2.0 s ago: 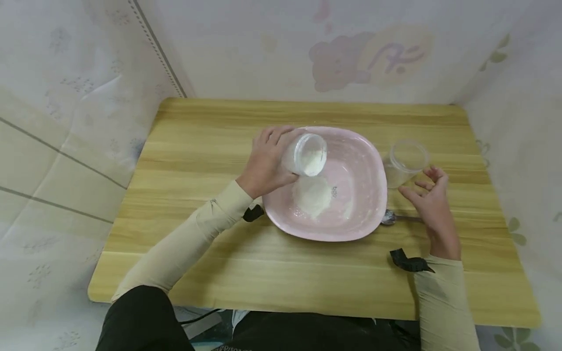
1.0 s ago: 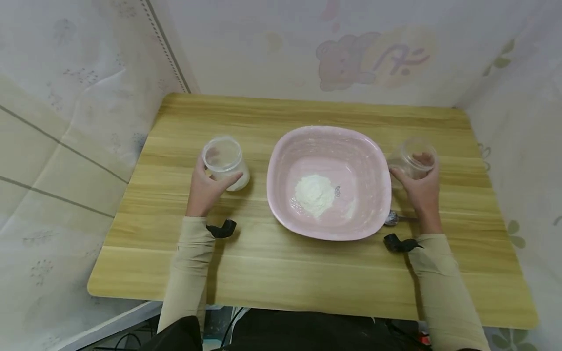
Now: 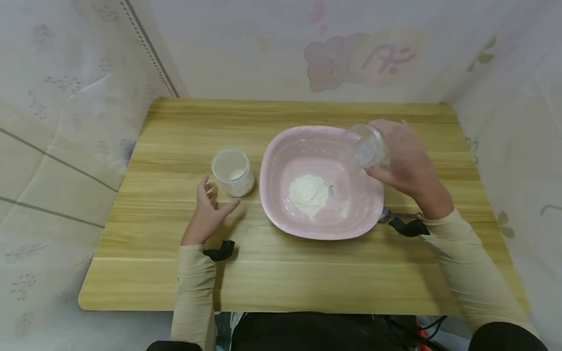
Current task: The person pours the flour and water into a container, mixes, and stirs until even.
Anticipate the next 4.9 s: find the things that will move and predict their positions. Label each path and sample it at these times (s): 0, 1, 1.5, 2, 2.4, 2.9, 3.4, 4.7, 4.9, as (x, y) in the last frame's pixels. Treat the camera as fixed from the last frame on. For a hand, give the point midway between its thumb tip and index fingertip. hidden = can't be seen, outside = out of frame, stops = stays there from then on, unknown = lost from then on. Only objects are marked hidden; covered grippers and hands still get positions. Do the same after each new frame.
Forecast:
clear plastic water jar: (372, 147) (347, 156) (339, 156) (343, 158) (346, 161) (338, 180) (325, 168) (400, 150) (395, 156)
left hand: (217, 187) (258, 204) stops
right hand: (363, 146) (342, 155) (334, 152) (340, 147) (346, 149) (334, 173) (317, 163) (392, 148) (388, 155)

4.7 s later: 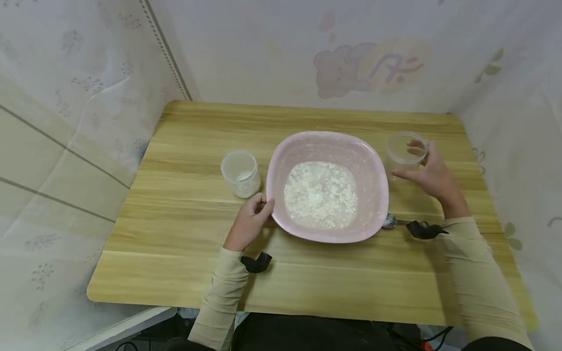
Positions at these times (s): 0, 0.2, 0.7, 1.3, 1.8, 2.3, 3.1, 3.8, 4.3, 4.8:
metal spoon: (400, 222) (400, 222) (400, 222) (400, 222) (403, 220) (403, 224) (436, 199) (363, 175) (349, 160) (304, 162)
right hand: (398, 154) (393, 162) (402, 169) (420, 215) (412, 223) (412, 226) (456, 195) (370, 169) (349, 153) (304, 158)

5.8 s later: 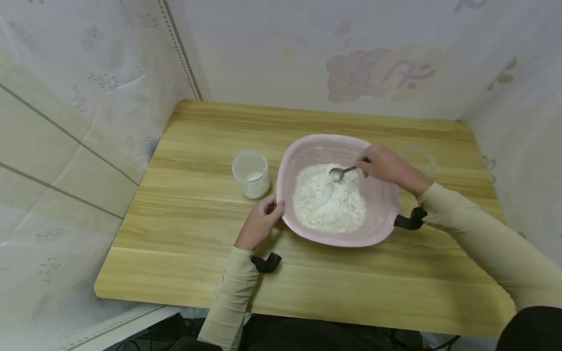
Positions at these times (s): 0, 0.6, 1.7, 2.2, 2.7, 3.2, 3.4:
metal spoon: (348, 170) (331, 202) (325, 165) (312, 177) (312, 178) (352, 204) (365, 184)
right hand: (351, 170) (333, 201) (326, 166) (313, 170) (314, 169) (357, 192) (366, 175)

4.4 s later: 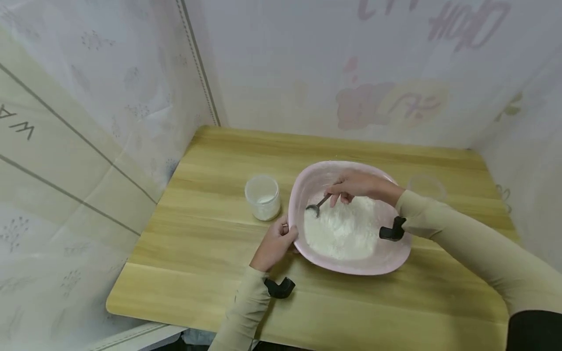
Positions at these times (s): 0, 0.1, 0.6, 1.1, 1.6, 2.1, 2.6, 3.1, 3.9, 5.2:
metal spoon: (322, 202) (323, 213) (368, 227) (366, 188) (325, 204) (368, 219) (349, 199) (368, 221) (359, 236) (350, 192)
right hand: (321, 197) (324, 207) (374, 224) (365, 186) (328, 203) (373, 215) (353, 202) (374, 219) (367, 235) (351, 195)

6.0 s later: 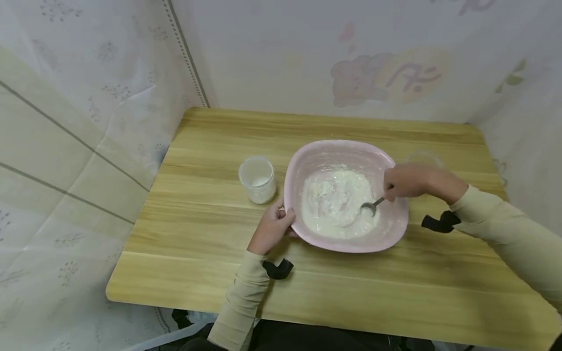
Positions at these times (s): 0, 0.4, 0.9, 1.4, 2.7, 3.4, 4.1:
metal spoon: (353, 168) (356, 168) (330, 197) hidden (374, 189) (333, 222) (372, 180)

